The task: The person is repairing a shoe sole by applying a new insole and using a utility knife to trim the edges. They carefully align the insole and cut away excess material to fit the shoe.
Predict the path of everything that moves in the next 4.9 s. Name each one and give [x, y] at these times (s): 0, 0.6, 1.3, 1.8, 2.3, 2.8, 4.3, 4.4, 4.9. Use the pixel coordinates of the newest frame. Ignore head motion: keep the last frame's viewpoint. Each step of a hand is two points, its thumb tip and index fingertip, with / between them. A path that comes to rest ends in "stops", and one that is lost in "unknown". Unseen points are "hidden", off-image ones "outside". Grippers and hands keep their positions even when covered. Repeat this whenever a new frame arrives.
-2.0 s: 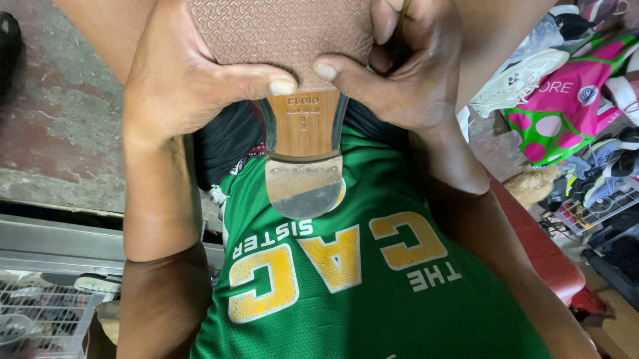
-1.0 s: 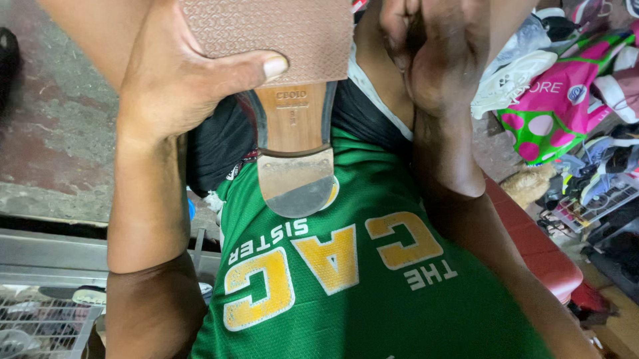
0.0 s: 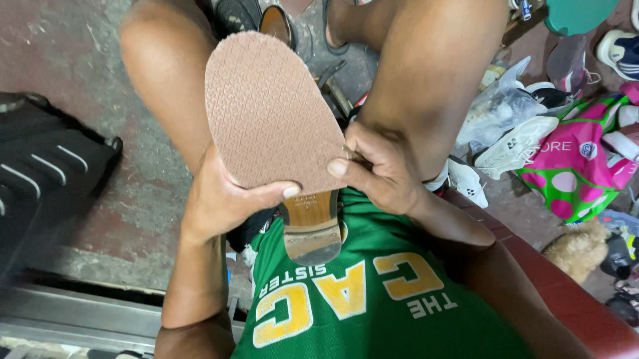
brown leather dress shoe: [308, 207] [291, 184] [289, 185] [291, 182] [290, 180] [294, 181] [281, 190] stops
tan textured rubber half sole: [272, 118] [270, 130] [273, 135] [275, 134] [279, 135] [278, 136] [284, 132] [282, 133] [279, 134]
thin yellow marking stick: hidden [365, 169] [366, 173] [332, 165] [334, 166] [349, 153] [304, 193] [304, 193] [315, 192]
left hand: [293, 192]/[279, 128] [280, 160]/[267, 109] [278, 161]/[272, 117] [281, 157]/[275, 122] [282, 153]/[278, 128] [281, 154]/[279, 125] [284, 151]/[278, 126] [280, 153]/[278, 128] [275, 150]/[279, 122]
right hand: [334, 166]/[361, 167] [398, 152]/[379, 154] [348, 169]/[354, 162] [319, 165]/[318, 161] [323, 163]/[319, 154] [336, 158]/[334, 147] [289, 186]/[285, 184] [291, 186]/[285, 182] [298, 188]/[295, 181]

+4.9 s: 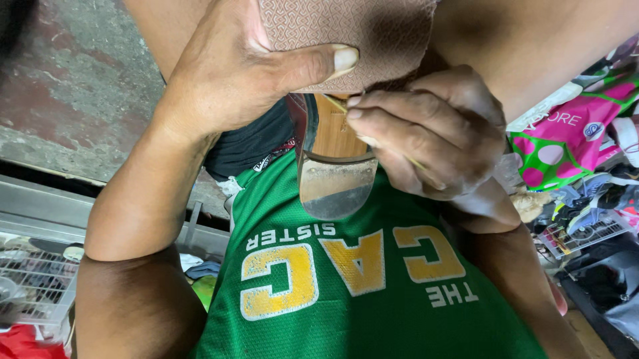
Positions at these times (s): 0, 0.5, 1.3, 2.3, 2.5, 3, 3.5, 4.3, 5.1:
brown leather dress shoe: [332, 118] [337, 117] [340, 117] [342, 121] [354, 117] [353, 116] [355, 115] [361, 116] [348, 124]
tan textured rubber half sole: [347, 28] [356, 28] [352, 31] [359, 34] [355, 34] [349, 32] [349, 31] [356, 28] [352, 39]
thin yellow marking stick: [379, 138] [388, 125] [388, 128] [387, 132] [409, 130] [426, 131] [433, 129] [419, 129] [401, 137]
left hand: [337, 57]/[350, 5] [339, 61]/[357, 14] [351, 61]/[347, 16] [356, 71]/[353, 19] [359, 68]/[355, 10] [356, 69]/[354, 10] [354, 70]/[352, 7] [360, 72]/outside [349, 77]/[343, 10]
right hand: [353, 126]/[353, 116] [358, 115]/[361, 108] [363, 123]/[362, 109] [362, 122]/[366, 110] [382, 127]/[387, 113] [393, 123]/[401, 108] [406, 126]/[411, 110] [396, 126]/[404, 108] [374, 137]/[375, 116]

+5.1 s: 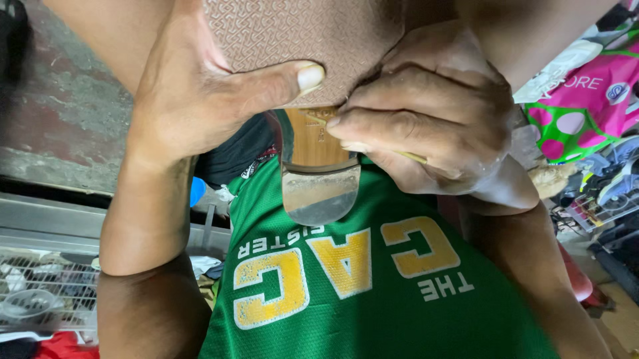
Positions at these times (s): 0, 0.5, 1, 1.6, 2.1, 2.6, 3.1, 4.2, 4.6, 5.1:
brown leather dress shoe: [313, 128] [305, 128] [313, 120] [324, 116] [310, 116] [302, 114] [291, 103] [307, 123] [306, 121] [304, 118]
tan textured rubber half sole: [305, 38] [300, 39] [291, 37] [298, 21] [292, 25] [289, 20] [275, 18] [287, 37] [284, 35] [281, 34]
thin yellow marking stick: [367, 138] [351, 137] [396, 125] hidden hidden hidden [380, 18] [398, 43] [397, 41] [391, 36]
left hand: [308, 79]/[291, 8] [305, 79]/[293, 28] [302, 71]/[292, 16] [306, 56]/outside [248, 22]/outside outside outside [237, 48]/outside [227, 39]/outside [220, 41]/outside
right hand: [340, 139]/[336, 119] [326, 148]/[322, 122] [356, 147]/[368, 118] [459, 27]/[439, 14] [358, 0]/[359, 24] [351, 2]/[374, 44] [328, 24]/[335, 4] [335, 64]/[388, 58] [340, 57]/[378, 51] [342, 53]/[358, 45]

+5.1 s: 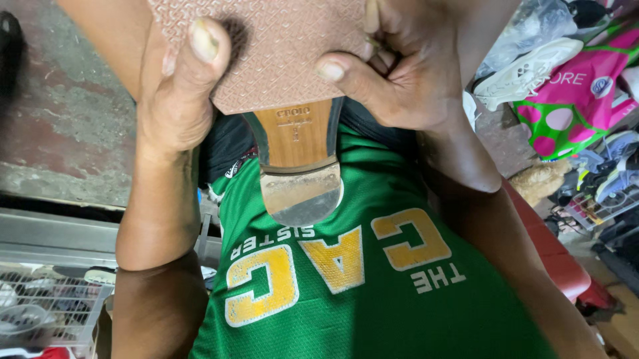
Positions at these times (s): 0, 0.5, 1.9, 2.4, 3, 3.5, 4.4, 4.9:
brown leather dress shoe: [295, 122] [297, 122] [291, 110] [285, 125] [286, 130] [282, 134] [294, 120] [293, 130]
tan textured rubber half sole: [270, 44] [273, 46] [266, 38] [279, 45] [281, 47] [279, 46] [270, 48] [254, 42]
thin yellow marking stick: [373, 42] [380, 41] [446, 76] [320, 131] [321, 131] [311, 133] hidden hidden
left hand: [211, 51]/outside [276, 98]/[253, 3] [274, 81]/[264, 15] [281, 87]/[274, 30] [285, 88]/[278, 41] [286, 89]/[275, 39] [277, 94]/[268, 27] [271, 73]/[260, 9]
right hand: [328, 60]/[343, 51] [331, 59]/[368, 56] [488, 60]/[459, 35] [301, 128]/[303, 120] [294, 125]/[296, 116] [288, 121]/[286, 118] [395, 97]/[404, 98] [395, 19]/[391, 34]

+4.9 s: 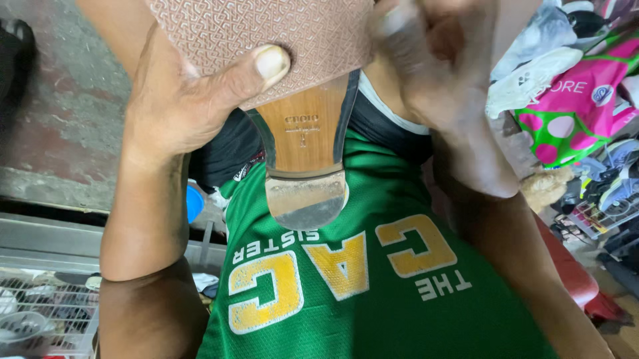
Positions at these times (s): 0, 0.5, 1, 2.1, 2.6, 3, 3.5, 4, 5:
brown leather dress shoe: [302, 124] [305, 114] [266, 93] outside outside outside outside outside hidden
tan textured rubber half sole: [265, 34] [282, 26] outside outside outside outside outside hidden hidden
left hand: [281, 64]/[271, 2] [238, 19]/[244, 9] [211, 4]/outside outside unknown
right hand: [404, 15]/[400, 30] outside/[387, 10] outside outside outside outside outside unknown

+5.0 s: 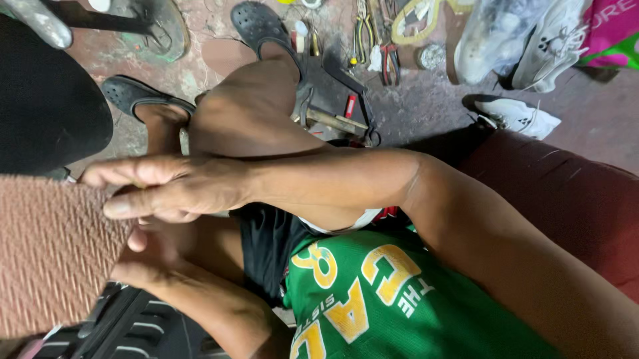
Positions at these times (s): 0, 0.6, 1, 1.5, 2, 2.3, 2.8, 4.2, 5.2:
tan textured rubber half sole: [55, 251] [49, 271] [77, 187] [99, 204] [117, 198] [112, 188] [86, 186] [115, 182] [105, 274]
thin yellow marking stick: hidden hidden [189, 174] hidden hidden hidden [197, 186] [194, 178] hidden
left hand: [81, 267]/[93, 251] [34, 247]/[50, 230] [40, 217]/[24, 195] [3, 234]/[40, 162] [24, 231]/[67, 163] [32, 225]/[61, 151] [13, 252]/[28, 165] [56, 197]/[81, 159] [54, 243]/[57, 224]
right hand: [118, 209]/[82, 190] [124, 226]/[109, 225] [159, 195]/[160, 171] [172, 185]/[200, 178] [179, 190]/[180, 190] [184, 189]/[178, 181] [196, 199]/[191, 192] [167, 203]/[173, 200] [340, 56]/[303, 82]

